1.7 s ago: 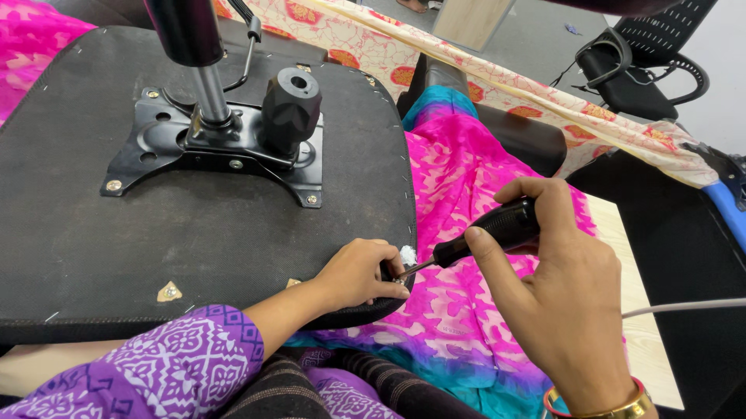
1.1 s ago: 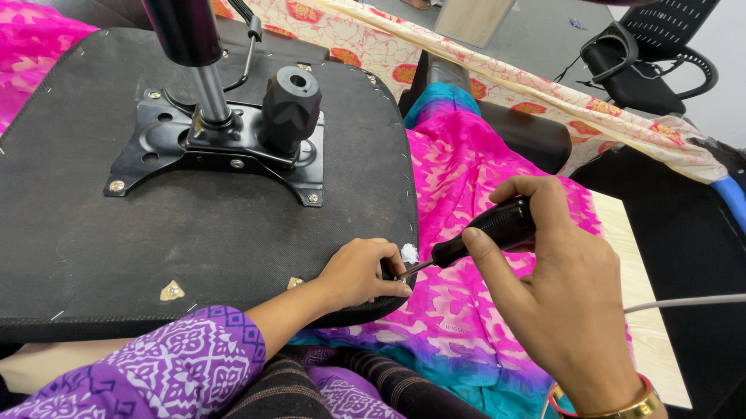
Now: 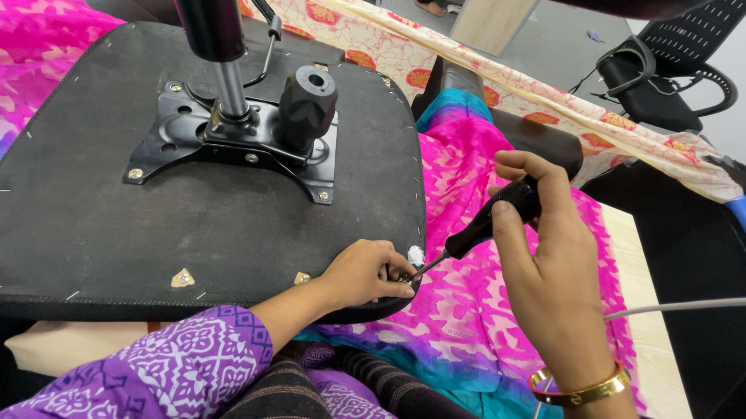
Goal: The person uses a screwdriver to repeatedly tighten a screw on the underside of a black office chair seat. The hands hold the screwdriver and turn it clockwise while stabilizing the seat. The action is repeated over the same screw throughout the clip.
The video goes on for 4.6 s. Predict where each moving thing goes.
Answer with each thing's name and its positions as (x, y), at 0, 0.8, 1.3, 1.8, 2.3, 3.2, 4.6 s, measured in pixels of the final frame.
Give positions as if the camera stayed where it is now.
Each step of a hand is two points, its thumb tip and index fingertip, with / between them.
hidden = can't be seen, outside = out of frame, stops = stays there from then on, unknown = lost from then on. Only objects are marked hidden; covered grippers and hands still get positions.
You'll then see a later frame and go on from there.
black-handled screwdriver: (480, 229) (474, 230) (480, 236) (473, 240) (467, 242) (466, 238) (470, 226)
left hand: (413, 295)/(414, 276) (411, 294)/(414, 278) (405, 287)/(408, 274) (403, 284)/(411, 273) (402, 284)/(411, 275) (412, 289)/(412, 273) (413, 284)/(416, 274)
right hand: (497, 204)/(505, 160) (479, 186)/(494, 161) (498, 215)/(525, 170) (483, 223)/(510, 178) (475, 229)/(505, 183) (462, 210)/(501, 192) (489, 192)/(506, 159)

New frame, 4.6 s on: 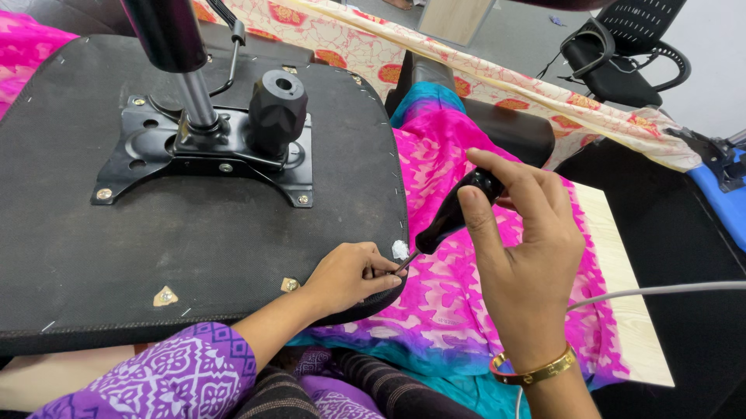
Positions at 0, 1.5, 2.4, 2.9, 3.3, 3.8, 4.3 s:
black-handled screwdriver: (445, 221) (437, 209) (442, 227) (419, 217) (434, 222) (419, 226) (438, 215)
right hand: (461, 187)/(475, 153) (448, 191)/(460, 147) (442, 199)/(458, 150) (429, 193)/(428, 154) (457, 186)/(454, 167) (428, 213)/(463, 191) (474, 196)/(472, 148)

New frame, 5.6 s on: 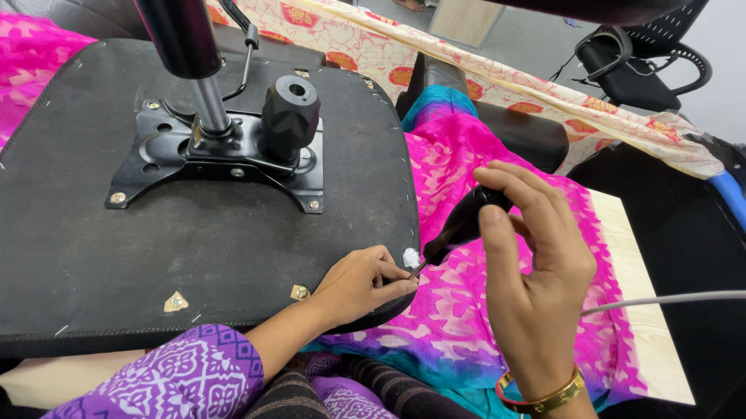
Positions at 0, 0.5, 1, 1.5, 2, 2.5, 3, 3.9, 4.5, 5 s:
right hand: (488, 211)/(485, 179) (477, 198)/(487, 186) (464, 206)/(478, 180) (450, 217)/(478, 185) (486, 220)/(479, 186) (515, 210)/(493, 204) (485, 227)/(500, 196) (498, 200)/(513, 189) (521, 197)/(496, 177) (463, 211)/(481, 180)

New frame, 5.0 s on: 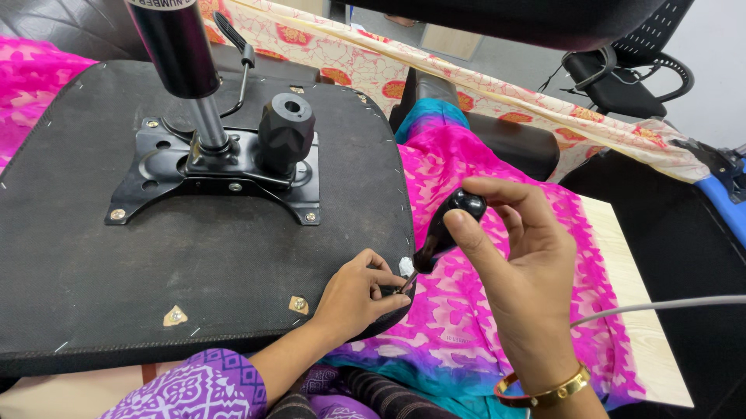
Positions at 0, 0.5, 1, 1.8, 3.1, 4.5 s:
black-handled screwdriver: (439, 237) (454, 254) (453, 248) (447, 241) (441, 250) (448, 242)
right hand: (450, 221)/(467, 190) (448, 245)/(463, 205) (462, 229)/(477, 183) (458, 214)/(466, 179) (452, 225)/(457, 196) (489, 232)/(485, 203)

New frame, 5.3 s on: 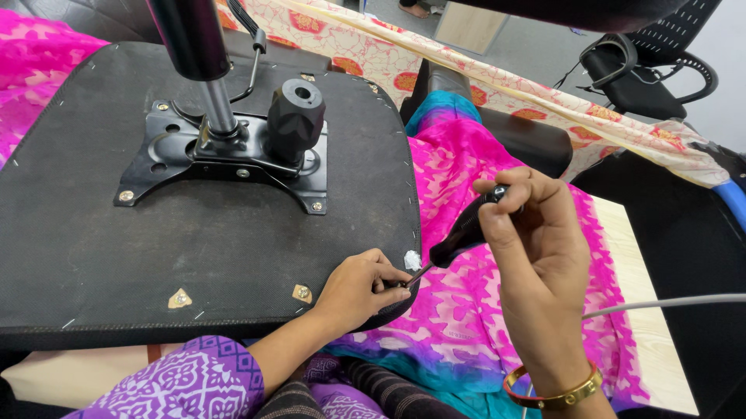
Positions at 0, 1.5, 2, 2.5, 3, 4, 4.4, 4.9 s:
left hand: (408, 295)/(411, 280) (407, 296)/(412, 281) (407, 296)/(411, 280) (408, 296)/(411, 281) (407, 296)/(411, 282) (408, 297)/(412, 279) (408, 298)/(412, 280) (436, 283)/(428, 241)
right hand: (489, 208)/(499, 196) (529, 204)/(506, 196) (515, 214)/(494, 195) (507, 229)/(511, 206) (512, 209)/(500, 183) (482, 213)/(487, 186) (513, 201)/(485, 174) (482, 197)/(495, 182)

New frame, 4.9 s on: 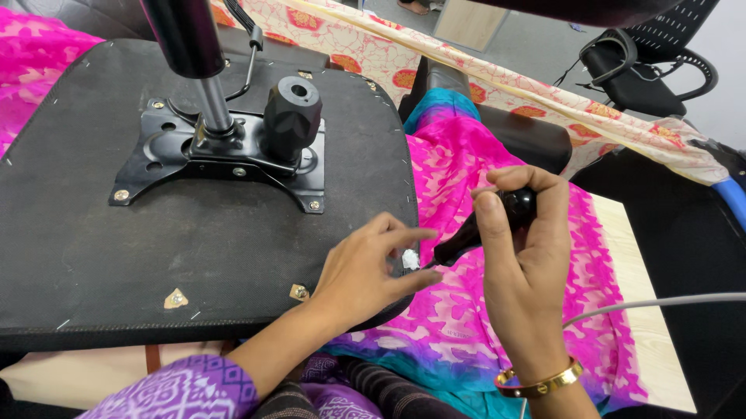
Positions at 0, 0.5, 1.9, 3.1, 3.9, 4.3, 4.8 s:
black-handled screwdriver: (465, 237) (465, 225) (467, 236) (474, 241) (475, 232) (480, 241) (466, 240)
left hand: (437, 280)/(430, 238) (487, 246)/(493, 154) (477, 251)/(483, 166) (493, 258)/(500, 162) (495, 254)/(482, 224) (501, 265)/(495, 211) (483, 277)/(467, 235)
right hand: (484, 195)/(498, 180) (493, 219)/(500, 169) (470, 224)/(504, 189) (473, 232)/(508, 198) (492, 240)/(500, 196) (478, 229)/(516, 200) (471, 229)/(508, 197)

